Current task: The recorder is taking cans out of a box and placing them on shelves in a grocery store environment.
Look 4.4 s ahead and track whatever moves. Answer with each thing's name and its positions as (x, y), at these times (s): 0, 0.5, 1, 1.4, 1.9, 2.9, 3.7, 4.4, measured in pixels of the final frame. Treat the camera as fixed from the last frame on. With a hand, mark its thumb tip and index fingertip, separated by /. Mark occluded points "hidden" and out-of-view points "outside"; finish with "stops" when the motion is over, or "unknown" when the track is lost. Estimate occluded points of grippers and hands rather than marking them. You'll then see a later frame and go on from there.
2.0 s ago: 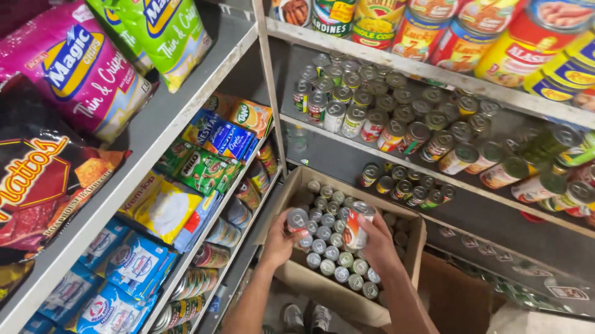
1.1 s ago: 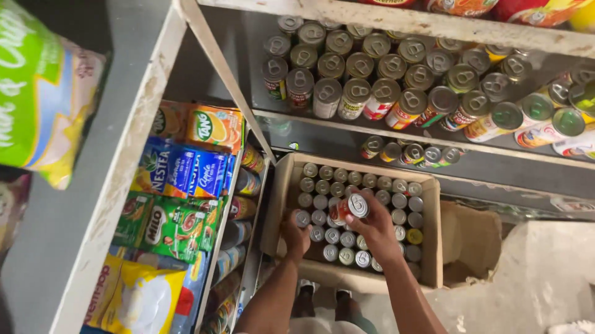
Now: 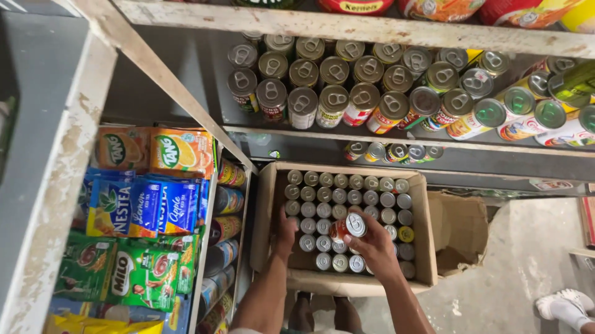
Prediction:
orange-red and white can: (350, 226) (331, 223) (326, 230) (312, 238) (290, 235) (288, 240) stops
left hand: (295, 220)/(286, 203) (283, 191)/(291, 197) (291, 195)/(294, 198) (295, 232)/(299, 226) (291, 236)/(288, 224) (282, 224)/(288, 219) (361, 268)/(362, 234) (444, 298)/(437, 258)
right hand: (344, 238)/(351, 212) (327, 236)/(335, 210) (320, 242)/(328, 218) (306, 251)/(311, 223) (291, 250)/(294, 223) (315, 260)/(313, 237) (353, 221)/(324, 217) (423, 247)/(386, 238)

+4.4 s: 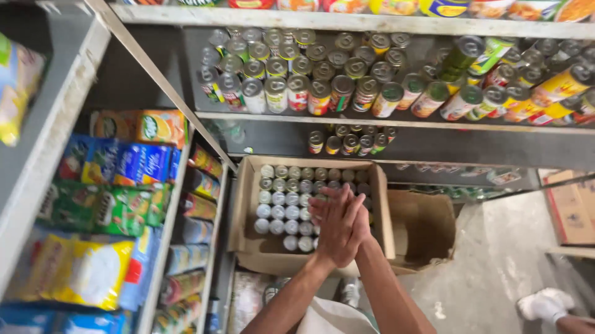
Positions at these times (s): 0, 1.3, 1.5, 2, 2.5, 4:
green-label can: (379, 143) (379, 143) (379, 143) (379, 143) (379, 143) (391, 150)
left hand: (360, 224)/(353, 195) (394, 222)/(389, 221) (397, 217)/(394, 215) (415, 193)/(406, 181) (404, 182)/(397, 171) (378, 166)/(382, 147)
right hand: (351, 195)/(325, 195) (427, 210)/(422, 199) (434, 202)/(430, 190) (435, 188)/(435, 169) (413, 183)/(414, 166) (388, 160)/(400, 141)

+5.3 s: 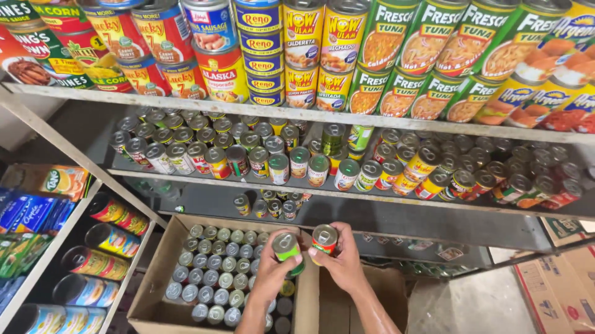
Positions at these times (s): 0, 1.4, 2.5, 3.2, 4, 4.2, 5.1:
green-label can: (287, 252) (125, 281) (178, 303) (180, 305) stops
red and yellow can with gold lid: (323, 243) (164, 260) (168, 260) (174, 267) (196, 272) (197, 272) (164, 300)
left hand: (299, 257)/(293, 234) (140, 295)/(135, 265) (179, 314)/(174, 298) (182, 315)/(172, 287) (180, 298)/(192, 303) (165, 287)/(178, 303) (170, 285)/(181, 289)
right hand: (312, 249)/(327, 229) (170, 256)/(175, 242) (166, 273)/(179, 255) (170, 278)/(186, 262) (192, 282)/(207, 266) (192, 282)/(205, 268) (149, 304)/(161, 286)

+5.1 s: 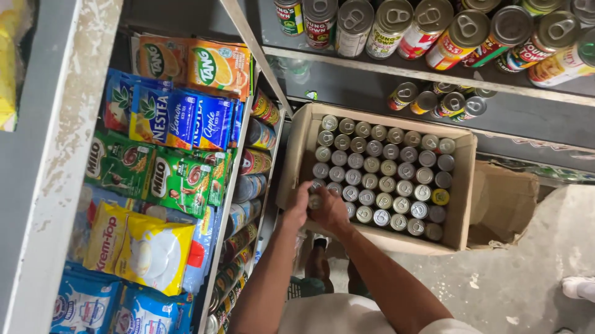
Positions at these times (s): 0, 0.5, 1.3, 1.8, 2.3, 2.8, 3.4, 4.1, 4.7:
green-label can: (321, 204) (316, 201) (316, 202) (308, 206) stops
red and yellow can with gold lid: (315, 202) (331, 204) (326, 210) stops
left hand: (310, 182)/(317, 185) (308, 177)/(311, 176) (313, 170)/(309, 170) (311, 157)/(306, 155) (320, 137)/(315, 131) (335, 154)/(315, 147) (381, 167)/(374, 144) (369, 183)/(362, 163) (409, 205)/(403, 199)
right hand: (308, 209)/(315, 191) (327, 211)/(331, 196) (339, 208)/(346, 200) (345, 206)/(349, 202) (348, 202)/(351, 200) (357, 199)/(362, 194) (420, 189)/(390, 173) (419, 208)/(384, 199) (467, 214)/(451, 215)

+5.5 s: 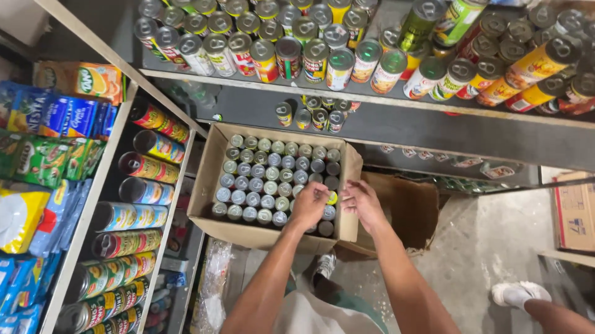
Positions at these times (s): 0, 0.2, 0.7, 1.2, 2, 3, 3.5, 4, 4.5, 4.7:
black and yellow can: (319, 119) (319, 119) (319, 119) (320, 116) (306, 153) (221, 148) (235, 133) stops
dark can with yellow patch and silver lid: (336, 121) (336, 121) (336, 121) (338, 123) (342, 130) (275, 167) (273, 163) (264, 152) (250, 133) (256, 136)
left hand: (326, 193)/(325, 191) (320, 188)/(319, 184) (326, 141)/(327, 114) (322, 123)/(327, 103) (312, 149)/(297, 135) (216, 146)/(201, 129) (227, 132)/(222, 113) (225, 129)/(220, 112) stops
right hand: (350, 189)/(347, 184) (348, 181)/(347, 177) (341, 146)/(343, 117) (339, 133)/(342, 103) (334, 131)/(348, 115) (255, 164)/(268, 150) (251, 160)/(264, 146) (246, 150)/(253, 133) (235, 130)/(239, 111) (245, 133)/(255, 119)

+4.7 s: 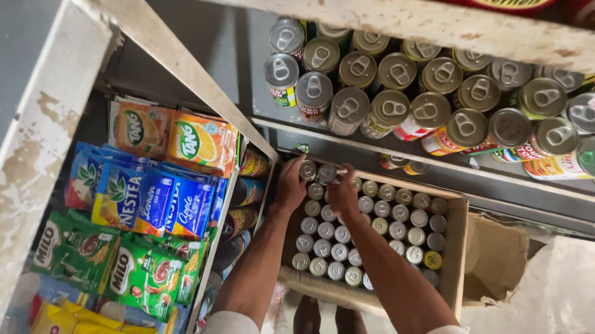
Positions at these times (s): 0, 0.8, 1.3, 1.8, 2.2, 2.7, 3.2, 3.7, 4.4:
black and yellow can: (307, 171) (306, 176) (317, 174) (320, 176) (308, 189) (308, 184) (307, 180) (301, 181) (306, 182)
dark can with yellow patch and silver lid: (326, 174) (329, 178) (339, 180) (339, 180) (350, 191) (354, 200) (343, 194) (318, 179) (324, 180)
left hand: (304, 178)/(305, 155) (310, 183)/(304, 164) (317, 183)/(318, 163) (327, 188)/(309, 163) (319, 191)/(299, 180) (319, 192)/(299, 190) (306, 181)/(296, 172) (304, 199)/(298, 171) (312, 203)/(300, 172)
right hand: (329, 186)/(342, 167) (324, 186)/(333, 167) (336, 189)/(345, 169) (334, 188)/(343, 167) (339, 199)/(355, 183) (344, 209)/(359, 190) (338, 202)/(349, 181) (316, 188)/(326, 168) (313, 187)/(332, 171)

